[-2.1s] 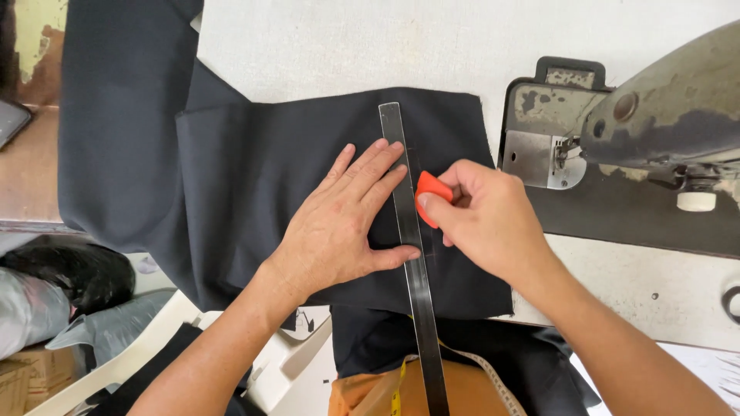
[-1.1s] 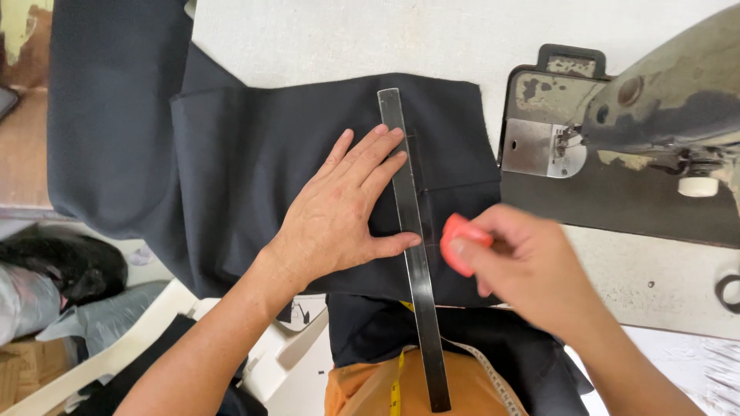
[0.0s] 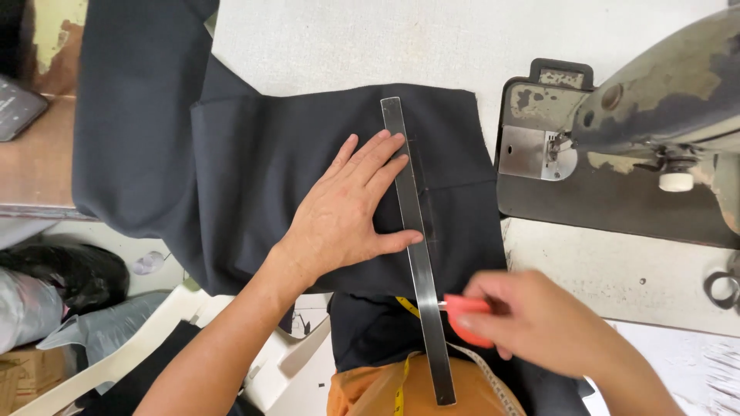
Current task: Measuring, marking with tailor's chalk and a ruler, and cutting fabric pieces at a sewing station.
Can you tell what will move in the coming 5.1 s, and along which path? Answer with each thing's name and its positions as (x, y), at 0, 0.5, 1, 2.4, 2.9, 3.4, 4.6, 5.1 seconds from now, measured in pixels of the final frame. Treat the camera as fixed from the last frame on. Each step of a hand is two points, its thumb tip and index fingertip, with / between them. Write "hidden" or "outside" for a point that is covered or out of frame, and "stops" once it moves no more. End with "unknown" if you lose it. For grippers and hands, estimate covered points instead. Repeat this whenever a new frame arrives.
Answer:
red tailor's chalk: (468, 320) (658, 403) (639, 249) hidden hidden hidden (619, 213) (619, 213)
dark metal ruler: (417, 252) (575, 272) (613, 200) hidden hidden hidden (593, 185) (593, 185)
black trousers: (268, 183) (265, 211) (292, 240) (476, 310) stops
left hand: (423, 238)/(404, 160) (355, 180)/(374, 145) (404, 273)/(393, 266) (329, 343)/(335, 328) (330, 284)/(335, 276) (362, 276)/(367, 274) unknown
right hand: (463, 314)/(478, 323) (641, 398)/(639, 375) (654, 267)/(664, 236) (480, 326)/(476, 310) (328, 300)/(298, 225) (325, 295)/(294, 223) (513, 411)/(477, 344) outside

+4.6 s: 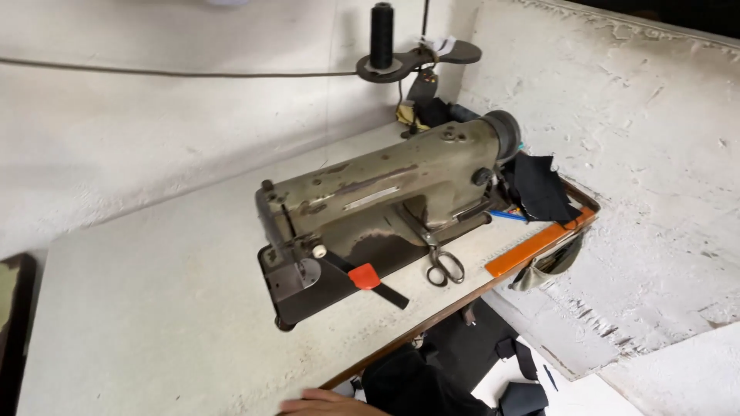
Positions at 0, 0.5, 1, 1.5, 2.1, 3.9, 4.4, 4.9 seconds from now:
rectangular black fabric piece: (539, 188) (539, 188) (532, 195) (390, 313) (280, 342) (293, 331) stops
white interfacing strip: (437, 46) hidden hidden hidden hidden (423, 17) (379, 302) (312, 348)
white interfacing strip: hidden hidden hidden hidden hidden hidden (401, 290) (374, 412)
right hand: outside (527, 233)/(529, 225) (552, 205)/(545, 207) (398, 261)/(400, 264) (325, 316)/(327, 325) (426, 31)/(426, 31) (384, 313)/(397, 327) (345, 353)/(331, 354)

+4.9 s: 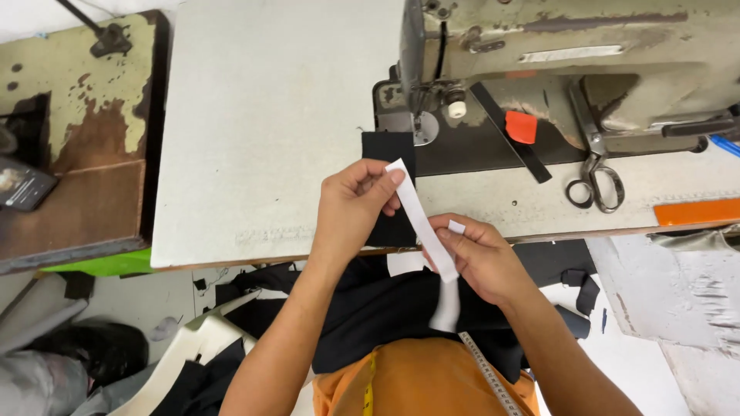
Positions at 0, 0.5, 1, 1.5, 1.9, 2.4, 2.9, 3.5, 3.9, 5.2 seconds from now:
rectangular black fabric piece: (388, 185) (388, 185) (389, 216) (384, 222) (383, 220) (399, 203) (400, 196) (395, 178) (397, 178) (393, 145)
white interfacing strip: (421, 220) (401, 203) (404, 200) (404, 192) (403, 191) (417, 176) (418, 173) (415, 167) (414, 168) (411, 136)
white interfacing strip: (447, 295) (452, 300) (449, 259) (432, 236) (424, 237) (433, 232) (433, 230) (451, 246) (442, 244) (443, 224)
left hand: (400, 172)/(402, 177) (394, 160)/(397, 160) (392, 152)/(393, 156) (397, 144)/(391, 144) (398, 142)/(391, 145) (416, 148)/(408, 129) (416, 145)/(408, 126) (421, 203)/(417, 179) (416, 212)/(416, 191) (413, 194)/(418, 181)
right hand: (440, 231)/(424, 225) (410, 258)/(407, 262) (418, 247)/(420, 262) (416, 235)/(445, 256) (410, 238)/(428, 239) (431, 218)/(422, 206) (429, 215)/(421, 203) (441, 230)/(430, 218) (441, 231)/(426, 217) (438, 211)/(428, 199)

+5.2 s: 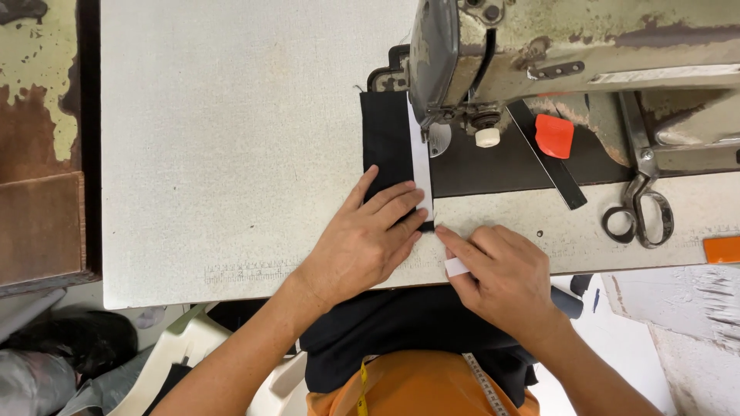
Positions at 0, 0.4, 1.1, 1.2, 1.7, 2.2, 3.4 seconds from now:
rectangular black fabric piece: (395, 162) (391, 133) (387, 90) (386, 88) (399, 131) stops
white interfacing strip: (421, 158) (417, 133) (404, 44) (403, 42) hidden hidden (426, 131)
white interfacing strip: (457, 267) (457, 267) (504, 273) (518, 275) outside outside outside
left hand: (422, 233)/(427, 214) (419, 203)/(425, 185) (417, 174)/(418, 133) (418, 175)/(418, 131) (374, 228)/(371, 184) (355, 220)/(344, 183) (381, 234)/(372, 195)
right hand: (450, 249)/(439, 234) (453, 246)/(445, 233) (499, 254)/(490, 229) (518, 252)/(508, 226) outside outside outside

